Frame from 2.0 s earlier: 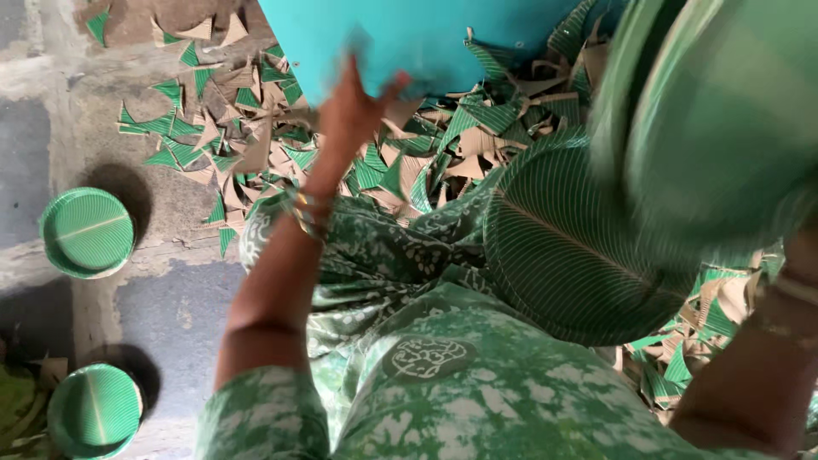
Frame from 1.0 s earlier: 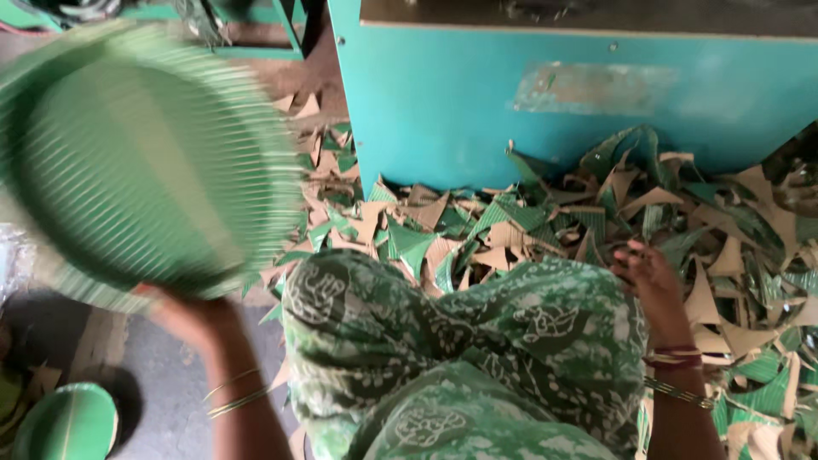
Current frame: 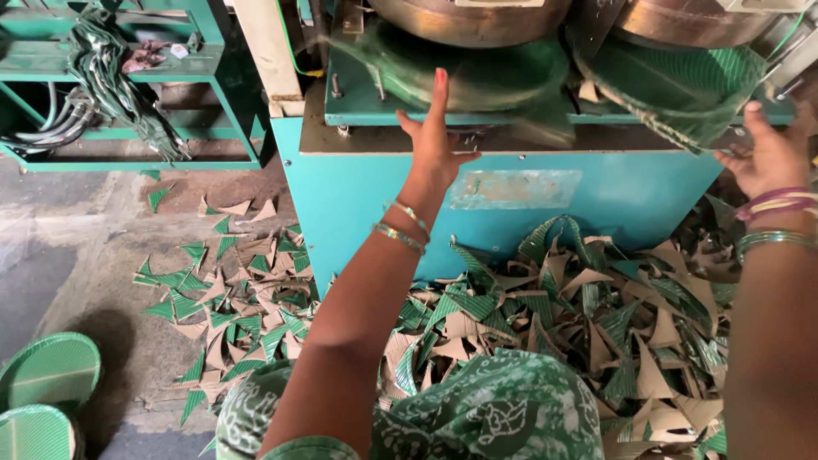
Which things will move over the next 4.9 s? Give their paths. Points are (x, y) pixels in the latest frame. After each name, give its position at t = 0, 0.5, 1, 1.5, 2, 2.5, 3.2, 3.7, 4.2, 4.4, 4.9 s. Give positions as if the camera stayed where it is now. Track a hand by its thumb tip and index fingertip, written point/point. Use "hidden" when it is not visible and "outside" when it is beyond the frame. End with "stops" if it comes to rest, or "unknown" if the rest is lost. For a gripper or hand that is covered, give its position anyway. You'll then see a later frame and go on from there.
green leaf-print paper plate: (463, 70) (448, 196) (425, 315) hidden hidden hidden hidden hidden hidden hidden hidden
green leaf-print paper plate: (671, 79) (675, 149) (605, 281) (462, 322) (499, 250) (572, 201) (398, 189) (427, 204) (544, 434) (530, 427) (547, 420)
left hand: (445, 75)/(399, 114) (382, 228)/(378, 218) (368, 299)/(369, 271) (351, 251)/(360, 243) (373, 254)/(380, 252) (305, 235)/(269, 237) (331, 239)/(344, 225) (379, 275)/(366, 262) (463, 383)/(454, 364) (448, 368)/(442, 358) (476, 314)/(459, 262)
right hand: (748, 111)/(786, 98) (750, 142)/(771, 137) (692, 243)/(695, 235) (526, 268)/(526, 258) (581, 240)/(581, 228) (616, 243)/(622, 232) (496, 240)/(499, 232) (631, 311)/(637, 301) (603, 358)/(603, 340) (592, 350)/(592, 354) (657, 273)/(652, 255)

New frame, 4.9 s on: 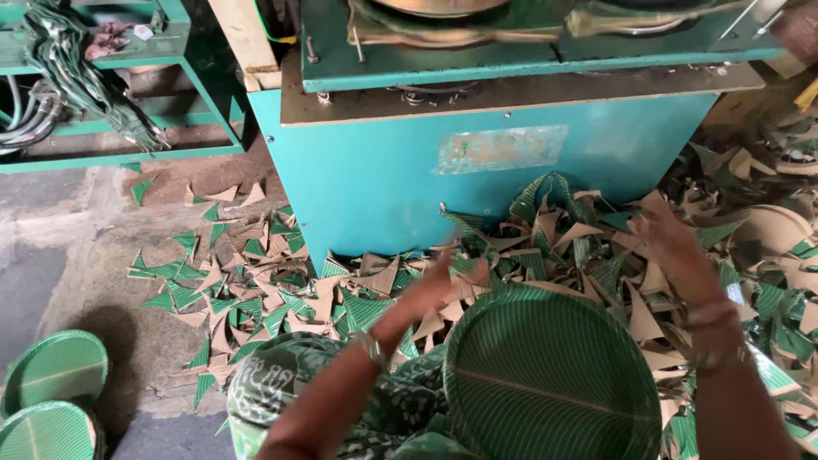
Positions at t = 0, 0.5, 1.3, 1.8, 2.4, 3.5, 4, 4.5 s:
green leaf-print paper plate: hidden (463, 56) (384, 179) hidden hidden hidden hidden hidden
green leaf-print paper plate: hidden (648, 44) (502, 187) (454, 207) (568, 132) (431, 118) (312, 117) (554, 368)
left hand: (472, 279)/(451, 231) (436, 49)/(379, 90) (337, 219)/(322, 180) (275, 166)/(286, 159) (299, 195)/(298, 187) (321, 146)/(326, 138) (256, 174)/(255, 164) (466, 334)/(450, 310)
right hand: (643, 221)/(637, 206) (726, 90)/(743, 89) (567, 122)/(576, 119) (507, 136)/(519, 116) (618, 127)/(633, 130) (528, 132)/(539, 110) (406, 209)/(414, 203) (604, 225)/(597, 220)

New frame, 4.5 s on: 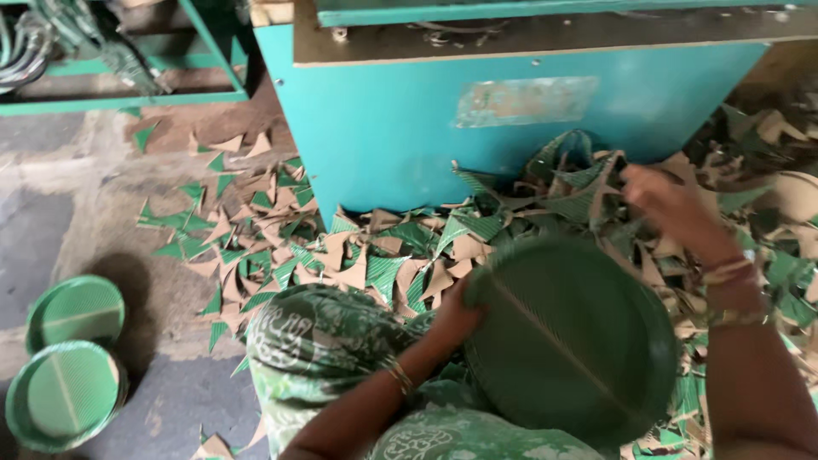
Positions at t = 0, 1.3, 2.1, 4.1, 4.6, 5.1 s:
green leaf-print paper plate: (569, 339) (577, 339) (577, 339) (593, 310) (144, 241) (64, 397)
green leaf-print paper plate: hidden outside (376, 160) hidden hidden hidden
green leaf-print paper plate: hidden (683, 44) (453, 203) (785, 153) hidden hidden
left hand: (483, 303)/(466, 279) (446, 33)/(402, 31) (373, 155)/(375, 138) (508, 259)/(488, 245) (125, 281)/(138, 265) (149, 268)/(140, 265)
right hand: (634, 197)/(626, 191) (759, 70)/(773, 78) (502, 122)/(504, 90) (791, 228)/(807, 211) unknown

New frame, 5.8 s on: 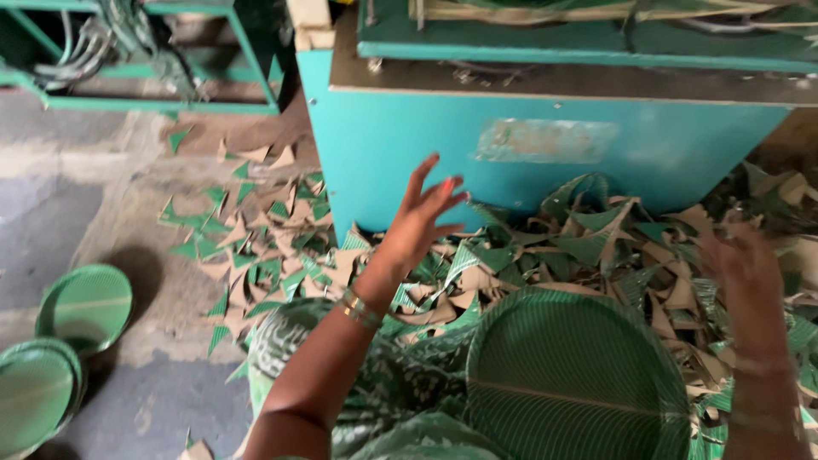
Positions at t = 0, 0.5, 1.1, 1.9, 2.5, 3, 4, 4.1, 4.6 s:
green leaf-print paper plate: hidden (538, 38) (382, 218) hidden hidden hidden hidden hidden hidden
green leaf-print paper plate: hidden (747, 77) (684, 169) (498, 190) (651, 95) (486, 100) (587, 344) (562, 321) (76, 262)
left hand: (445, 185)/(434, 159) (499, 36)/(434, 62) (336, 197)/(322, 170) (327, 174)/(336, 167) (298, 170)/(269, 172) (387, 124)/(387, 113) (496, 299)/(480, 266) (468, 280)/(452, 254) (84, 342)/(107, 329)
right hand: (718, 250)/(734, 225) outside (746, 159)/(753, 157) (570, 140)/(579, 131) (677, 156)/(709, 149) (582, 152)/(579, 149) (764, 274)/(755, 273) (741, 277)/(732, 276) (654, 265)/(645, 262)

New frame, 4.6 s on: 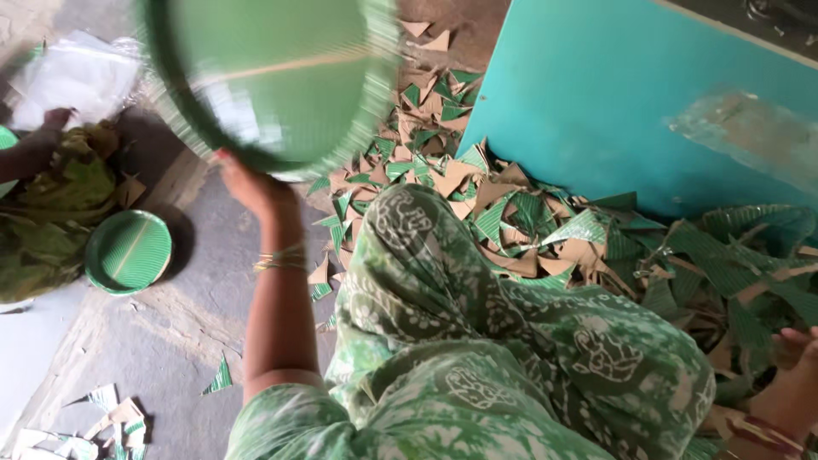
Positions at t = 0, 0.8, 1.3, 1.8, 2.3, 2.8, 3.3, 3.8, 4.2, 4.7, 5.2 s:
green leaf-print paper plate: (268, 70) (231, 211) stops
green leaf-print paper plate: hidden outside (762, 69) (586, 185) hidden hidden hidden hidden hidden hidden hidden
green leaf-print paper plate: hidden outside outside (750, 241) (729, 200) (778, 207) (748, 139) (593, 66) (633, 121) (612, 397) (592, 399)
left hand: (221, 155)/(238, 152) (682, 75)/(647, 56) (624, 91)/(613, 69) (539, 164)/(554, 117) (526, 112)/(493, 81) (548, 173)/(539, 157) (619, 107)/(602, 93) (494, 112)/(509, 105) (525, 158)/(529, 147) (572, 313)/(573, 289) (579, 306)/(568, 305)
right hand: (813, 345)/(800, 336) outside outside outside outside outside outside (803, 242)/outside outside (791, 419)/(806, 415) (736, 424)/(717, 412)

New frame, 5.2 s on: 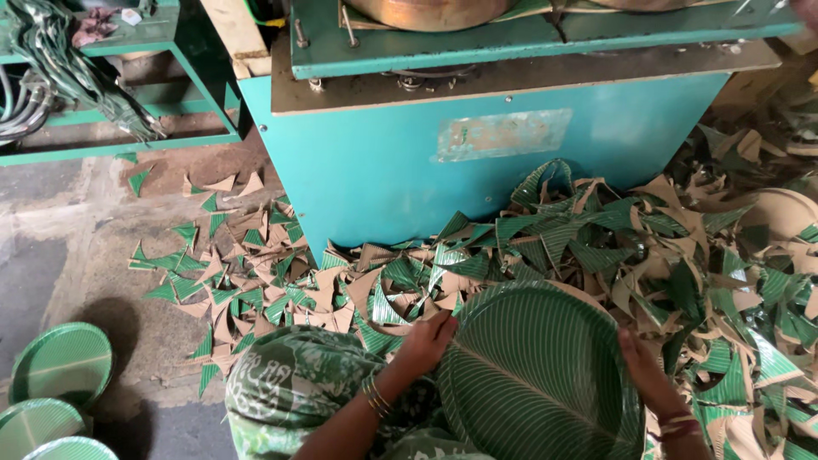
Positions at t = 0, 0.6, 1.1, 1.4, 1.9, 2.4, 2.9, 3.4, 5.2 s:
green leaf-print paper plate: (539, 377) (557, 363) (557, 363) (557, 363) (557, 363) (557, 363) (557, 363) (557, 363) hidden
green leaf-print paper plate: hidden hidden (436, 20) (450, 43) (351, 232) hidden hidden hidden hidden
green leaf-print paper plate: hidden hidden (655, 32) (669, 65) (565, 146) (407, 241) (471, 169) (622, 97) outside
left hand: (454, 323)/(450, 326) (439, 263)/(427, 237) (431, 44)/(379, 84) (416, 78)/(377, 80) (299, 214)/(280, 193) (282, 185)/(296, 181) (330, 211)/(314, 227) (291, 206)/(255, 221) (265, 318)/(288, 275)
right hand: (621, 331)/(612, 327) (657, 292)/(656, 283) (752, 48)/(789, 32) (738, 91)/(763, 80) (641, 119)/(643, 114) (462, 171)/(460, 146) (545, 157)/(555, 134) (643, 168)/(623, 153) (544, 282)/(546, 271)

